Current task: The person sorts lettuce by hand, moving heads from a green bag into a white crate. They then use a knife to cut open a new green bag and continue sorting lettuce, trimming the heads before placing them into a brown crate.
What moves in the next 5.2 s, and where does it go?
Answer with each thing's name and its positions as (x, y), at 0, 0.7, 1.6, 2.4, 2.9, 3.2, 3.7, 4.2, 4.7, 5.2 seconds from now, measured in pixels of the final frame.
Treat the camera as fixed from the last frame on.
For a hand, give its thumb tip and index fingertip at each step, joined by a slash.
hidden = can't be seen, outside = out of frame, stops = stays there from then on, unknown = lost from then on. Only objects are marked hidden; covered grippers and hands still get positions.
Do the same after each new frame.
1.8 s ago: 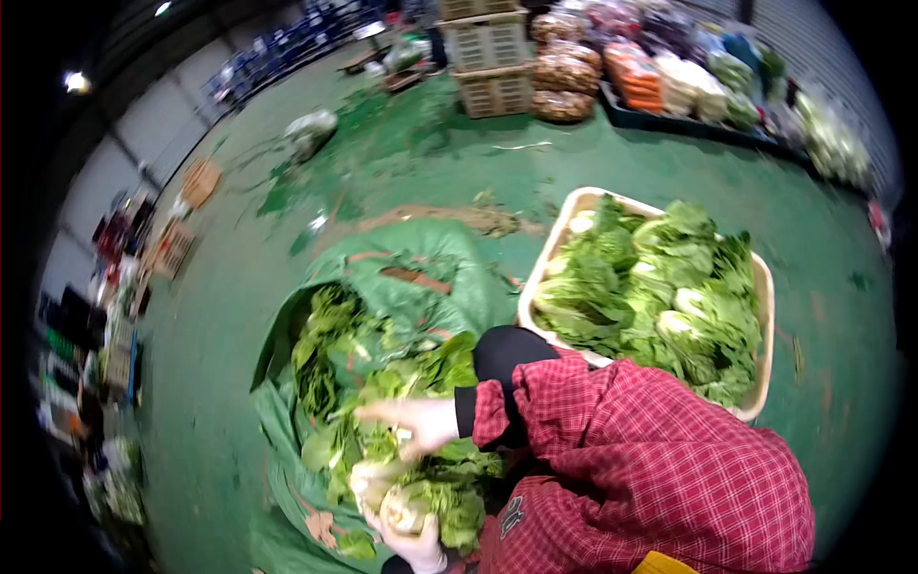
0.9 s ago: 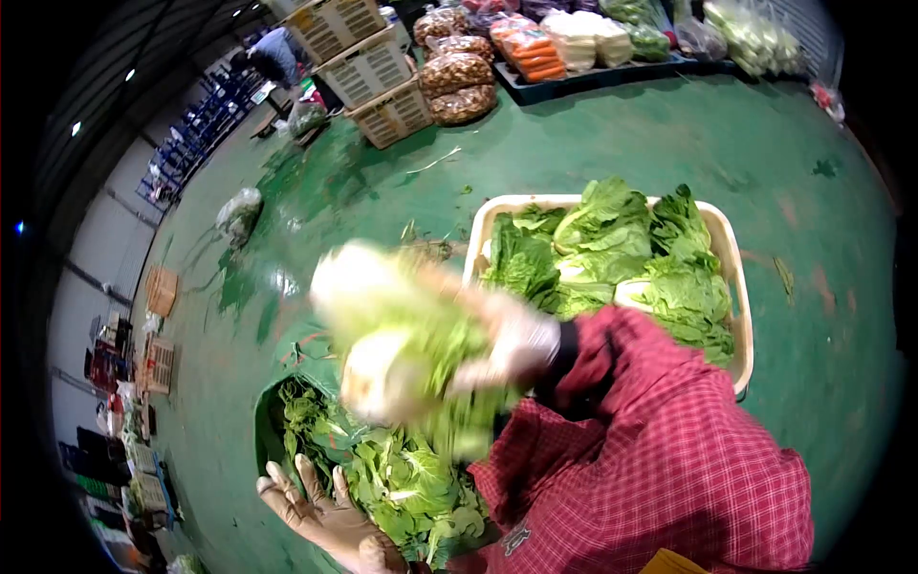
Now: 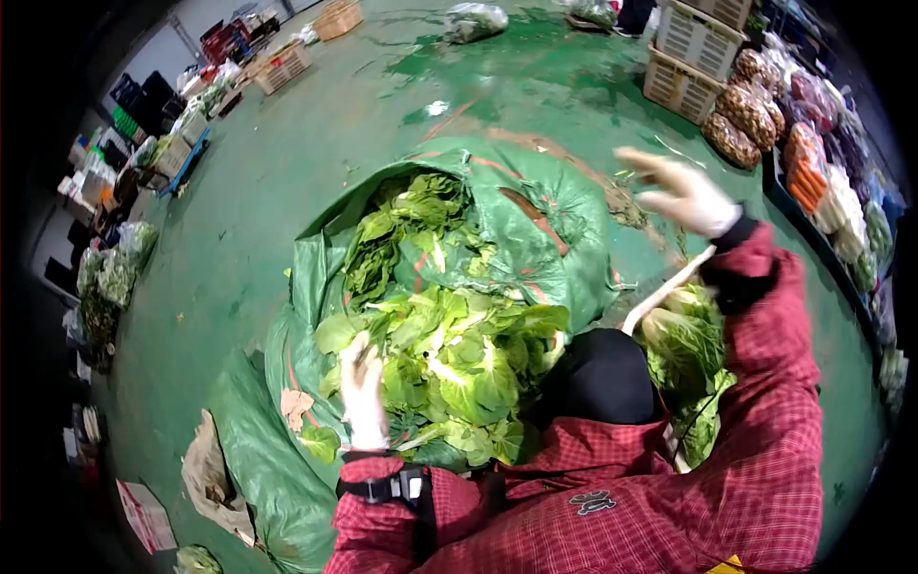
green lettuce head: hidden (526, 279) (381, 350) (358, 364) (376, 371) (356, 375) (372, 360) (340, 389) (358, 407) (351, 392)
left hand: (376, 363)/(361, 339) (371, 346)/(353, 321) (380, 365)/(337, 327) (373, 373)/(336, 335) (390, 384)/(361, 342) (363, 371)/(331, 350) (288, 359)/(309, 325) (342, 380)/(336, 345) (349, 407)/(360, 365) (358, 391)/(354, 351)
right hand: (643, 199)/(622, 152) (525, 273)/(518, 259) (403, 340)/(400, 320) (380, 334)/(353, 300) (387, 360)/(363, 343) (398, 323)/(375, 282) (382, 384)/(365, 332) (345, 373)/(308, 328) (372, 358)/(356, 354) (362, 363)/(361, 358)

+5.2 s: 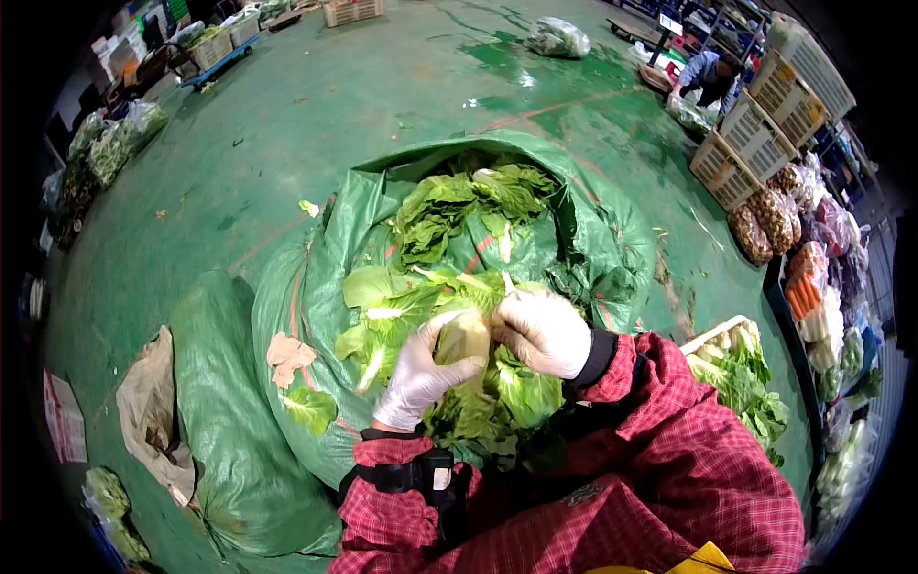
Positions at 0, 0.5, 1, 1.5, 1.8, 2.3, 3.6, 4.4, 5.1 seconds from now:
green lettuce head: (466, 366) (462, 364) (460, 363) (556, 459) (536, 453) (496, 427) (532, 534) (594, 499) (626, 474)
green lettuce head: hidden hidden hidden (404, 287) (376, 277) (413, 285) (571, 473) (640, 436) (673, 381)
left hand: (484, 367)/(472, 316) (477, 373)/(474, 331) (471, 380)/(473, 335) (546, 482)/(576, 446) (531, 475)/(551, 441) (513, 462)/(531, 398) (576, 563)/(574, 513) (643, 521)/(649, 474) (714, 424)/(689, 358)
right hand: (497, 334)/(499, 327) (435, 257)/(408, 221) (462, 213)/(457, 203) (479, 289)/(472, 257) (411, 326)/(381, 281) (436, 285)/(417, 263) (616, 456)/(607, 434) (653, 467)/(674, 395) (708, 432)/(718, 344)

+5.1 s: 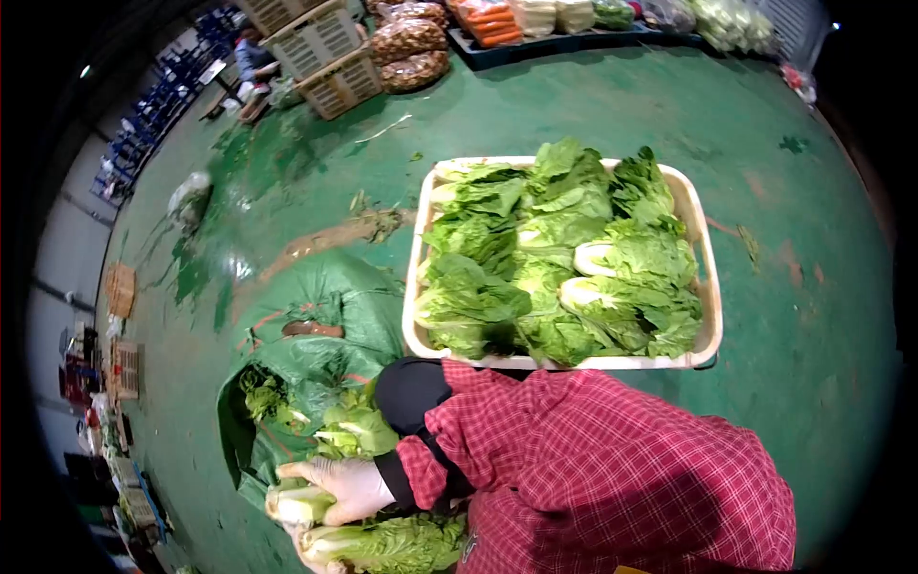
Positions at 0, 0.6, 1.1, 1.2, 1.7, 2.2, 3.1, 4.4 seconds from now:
green lettuce head: (380, 545) (446, 379) (472, 307) (440, 357) hidden hidden hidden hidden
green lettuce head: (308, 504) (380, 287) (453, 268) (404, 334) hidden hidden hidden hidden
green lettuce head: (369, 482) (369, 482) (369, 482) (369, 482) (365, 487) (315, 510) (365, 529) (349, 527)
green lettuce head: (262, 392) (262, 392) (262, 392) (262, 392) (262, 392) (262, 392) (262, 392) (266, 420)
left hand: (313, 535)/(281, 507) (336, 543)/(227, 465) outside outside (301, 568)/(292, 563) (313, 546)/(269, 547) (338, 560)/(308, 520) (320, 536)/(304, 527)
right hand: (333, 526)/(282, 467) (474, 416)/(400, 275) (495, 292)/(455, 238) (392, 287)/(322, 249) (368, 495)/(338, 497) (317, 527)/(272, 512) (313, 532)/(309, 531) (265, 410)/(256, 403)

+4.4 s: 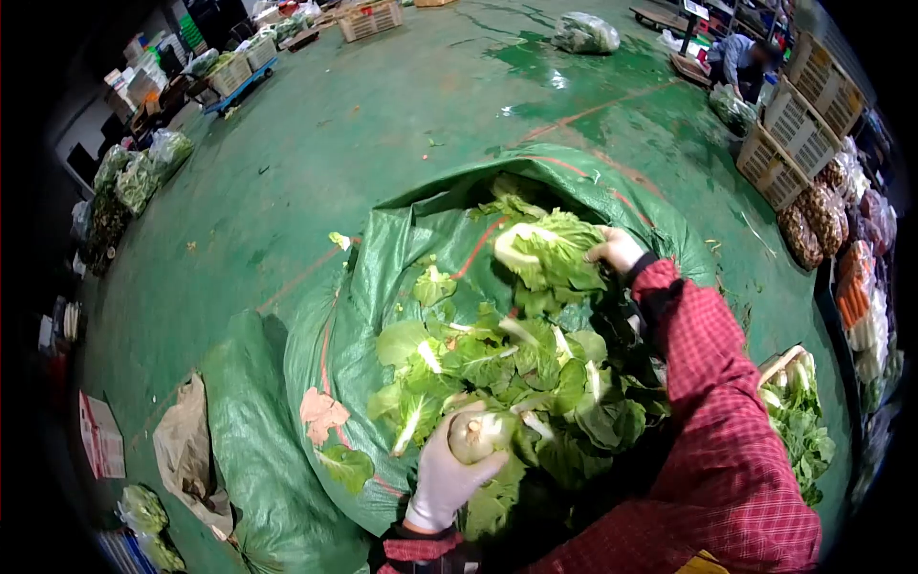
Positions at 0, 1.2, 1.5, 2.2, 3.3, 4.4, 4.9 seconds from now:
green lettuce head: (482, 448) (562, 545) (552, 554) (570, 551) outside (571, 569) (560, 571)
green lettuce head: (548, 251) (547, 487) (534, 501) (577, 506) (589, 552) (584, 528) (568, 522)
small lettuce head: hidden hidden hidden (503, 354) (541, 522) (541, 526) (521, 509)
left hand: (503, 456)/(473, 405) (574, 567)/(569, 531) (562, 570)/(555, 536) (580, 569)/(589, 538) outside outside/(584, 553) outside/(574, 558)
right hand: (584, 257)/(575, 235) (553, 465)/(537, 408) (560, 461)/(542, 395) (526, 363)/(526, 329) (599, 480)/(555, 490) (574, 558)/(541, 537) (585, 566)/(584, 556)

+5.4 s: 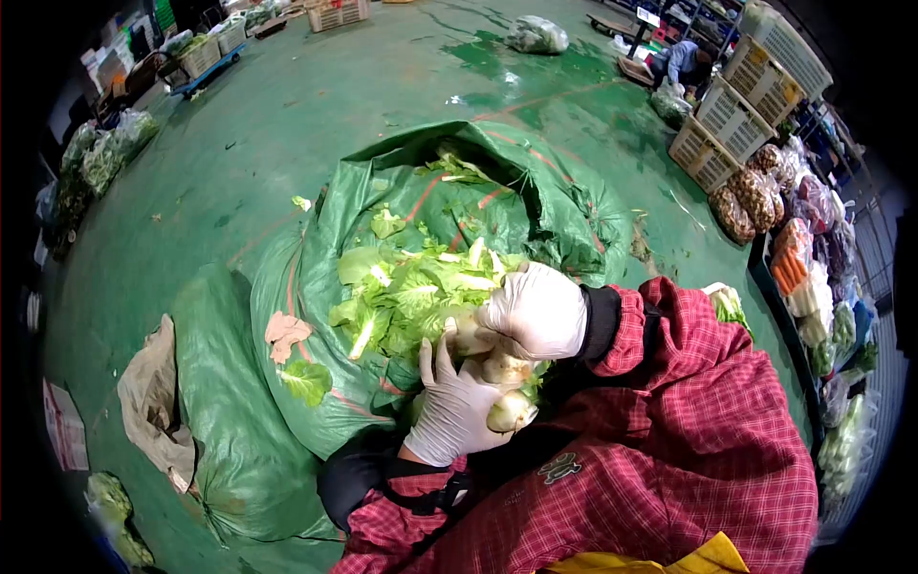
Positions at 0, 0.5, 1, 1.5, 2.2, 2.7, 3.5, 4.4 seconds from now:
green lettuce head: (511, 412) (513, 419) (568, 449) (557, 453) (717, 370) (816, 426) (731, 420) hidden
green lettuce head: (508, 369) (514, 362) (595, 392) (592, 392) (723, 344) (848, 400) (748, 401) hidden
small lettuce head: (469, 333) (477, 328) (557, 351) (594, 359) (730, 323) (855, 405) hidden hidden
green woven bag: (438, 255) (438, 255) (438, 255) (438, 255) (438, 255) (438, 255) (438, 255) (440, 232)
left hand: (522, 418)/(522, 369) (527, 431)/(529, 386) (565, 472)/(582, 422) (583, 413)/(551, 357) (771, 361)/(752, 278) (824, 358)/(815, 273) (518, 315)/(496, 270) (432, 289)/(414, 257)
right hand: (496, 340)/(507, 323) (544, 313)/(507, 234) (560, 329)/(541, 322) (655, 421)/(594, 345) (692, 395)/(685, 314) (816, 444)/(837, 416) (755, 418)/(765, 407) (534, 194)/(528, 175)

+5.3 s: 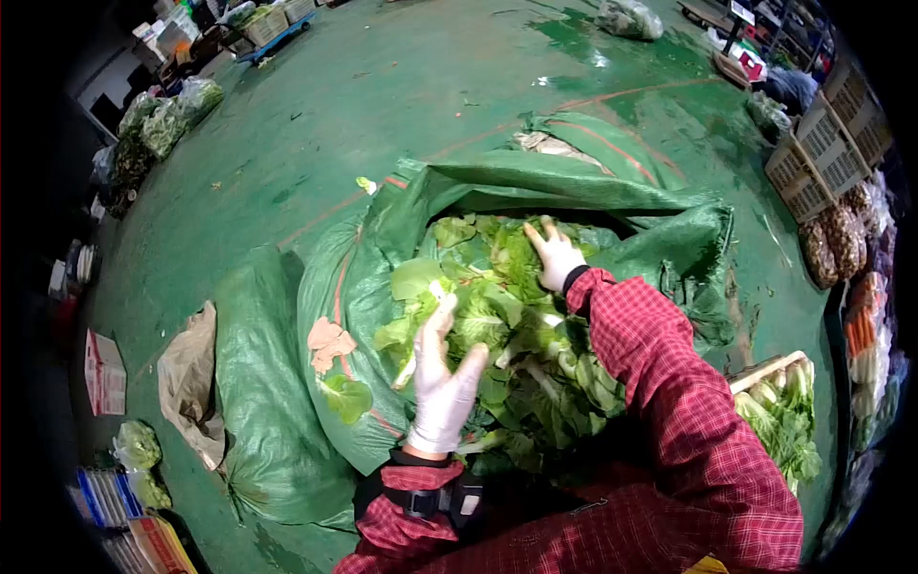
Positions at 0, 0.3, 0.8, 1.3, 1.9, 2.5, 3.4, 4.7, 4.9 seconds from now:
green lettuce head: (519, 255) (526, 250) (505, 420) (497, 473) (515, 419) (541, 388) (542, 398) (495, 436) (530, 434)
rusty knife: hidden hidden hidden hidden hidden hidden (500, 429) (584, 326) (584, 326)
green woven bag: (495, 301) (495, 301) (495, 301) (495, 301) (495, 301) (558, 266) (516, 282) stops
left hand: (483, 350)/(451, 303) (487, 357)/(478, 325) (504, 436)/(476, 351) (518, 476)/(498, 395) (505, 416)/(511, 363) (529, 381)/(540, 341) (560, 410)/(552, 376) (483, 412)/(491, 378) (498, 422)/(512, 395)
right hand: (547, 270)/(529, 225) (553, 237)/(545, 225) (575, 462)/(561, 408) (533, 470)/(463, 465) (728, 241)/(750, 218) (697, 258)/(694, 254) (633, 418)/(631, 405) (522, 458)/(524, 368) (529, 470)/(538, 393)

